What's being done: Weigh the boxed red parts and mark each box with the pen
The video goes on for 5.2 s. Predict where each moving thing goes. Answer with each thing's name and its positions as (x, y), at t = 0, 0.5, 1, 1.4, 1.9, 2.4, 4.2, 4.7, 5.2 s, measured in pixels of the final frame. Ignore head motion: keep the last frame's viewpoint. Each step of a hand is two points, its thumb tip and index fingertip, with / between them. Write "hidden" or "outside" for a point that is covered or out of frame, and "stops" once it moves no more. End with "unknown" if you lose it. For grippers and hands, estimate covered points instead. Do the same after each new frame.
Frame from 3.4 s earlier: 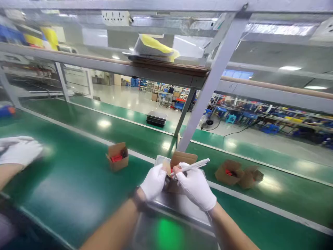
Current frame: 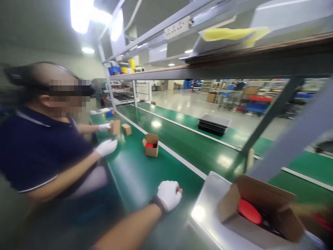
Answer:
white pen: hidden hidden hidden outside (276, 228) (276, 227) hidden hidden hidden
cardboard box with red part: (258, 212) (258, 212) (248, 210) (245, 222) (245, 217) (245, 217) (143, 150) hidden hidden
left hand: (181, 189)/(177, 191) (180, 183)/(178, 188) (255, 244)/(244, 203) (229, 206)/(216, 210) (220, 198)/(222, 212) (220, 197)/(223, 211) unknown

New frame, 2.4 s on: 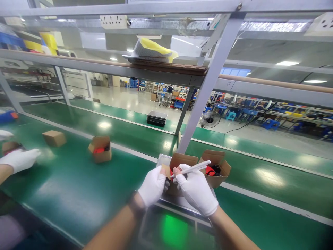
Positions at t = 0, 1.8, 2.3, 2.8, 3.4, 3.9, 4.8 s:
white pen: (191, 169) hidden hidden hidden (232, 198) (215, 180) (202, 165)
cardboard box with red part: (181, 172) (93, 156) hidden hidden hidden hidden hidden
cardboard box with red part: (215, 169) (215, 169) (215, 169) (215, 169) (215, 171) (194, 170) (194, 170)
right hand: (176, 168)/(177, 178) (239, 219)/(238, 216) (240, 220)/(237, 216) (247, 218)/(245, 214) (222, 185)/(217, 175) (196, 172)/(191, 175) (187, 165)/(189, 176)

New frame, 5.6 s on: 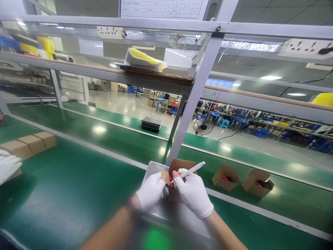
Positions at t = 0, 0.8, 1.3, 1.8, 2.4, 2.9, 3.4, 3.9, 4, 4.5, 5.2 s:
white pen: (188, 172) (232, 213) hidden hidden hidden hidden (238, 207) (178, 178) (177, 178) (178, 178) (222, 191)
cardboard box with red part: (180, 178) (186, 177) (130, 167) (102, 162) (102, 162) hidden hidden hidden hidden hidden hidden
cardboard box with red part: (225, 178) (225, 178) (199, 167) (189, 179) (177, 183) (180, 175) (169, 185) (170, 181) (171, 181) (170, 180) (170, 184)
cardboard box with red part: (258, 183) (258, 183) (258, 183) (258, 183) (214, 163) (206, 166) (193, 171) stops
left hand: (168, 174)/(170, 186) (183, 192)/(178, 177) unknown
right hand: (175, 172)/(176, 185) (208, 183)/(202, 176) (206, 167)/(207, 170) (214, 173)/(209, 175) (219, 171)/(219, 176) unknown

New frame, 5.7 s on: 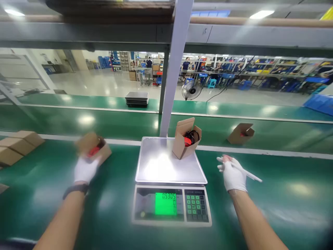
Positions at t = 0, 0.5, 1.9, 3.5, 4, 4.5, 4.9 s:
white pen: (242, 170) (238, 174) (182, 149) hidden hidden hidden hidden
cardboard box with red part: (94, 149) (84, 145) stops
cardboard box with red part: (186, 139) (186, 139) (167, 152) (126, 138) (84, 159) (70, 152) (70, 152)
cardboard box with red part: (241, 134) (241, 134) (241, 134) (241, 134) (204, 142) (186, 146) (169, 154)
left hand: (103, 156)/(92, 155) (141, 144)/(139, 145) (154, 151)/(159, 161) (136, 151)/(129, 143) (88, 168)/(80, 164) (121, 162)/(118, 167) (122, 174)/(120, 180)
right hand: (223, 156)/(223, 156) (217, 167)/(217, 174) (162, 153)/(164, 162) (187, 127)/(191, 126) unknown

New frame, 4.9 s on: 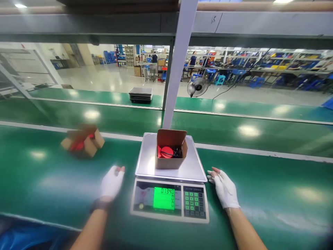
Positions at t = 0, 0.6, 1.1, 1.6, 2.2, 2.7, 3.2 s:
white pen: hidden (242, 157) (191, 144) (178, 138) (179, 137) (230, 151) (195, 151)
left hand: (124, 167)/(121, 172) (136, 151)/(134, 156) (154, 143)/(158, 152) (153, 143)/(159, 151) (153, 143)/(158, 151) (146, 139)/(155, 145) (163, 144)/(166, 140)
right hand: (212, 170)/(212, 167) (216, 157)/(211, 167) (168, 144)/(170, 153) (162, 142)/(164, 152) (162, 141)/(164, 151) (201, 134)/(199, 130) (182, 143)/(180, 139)

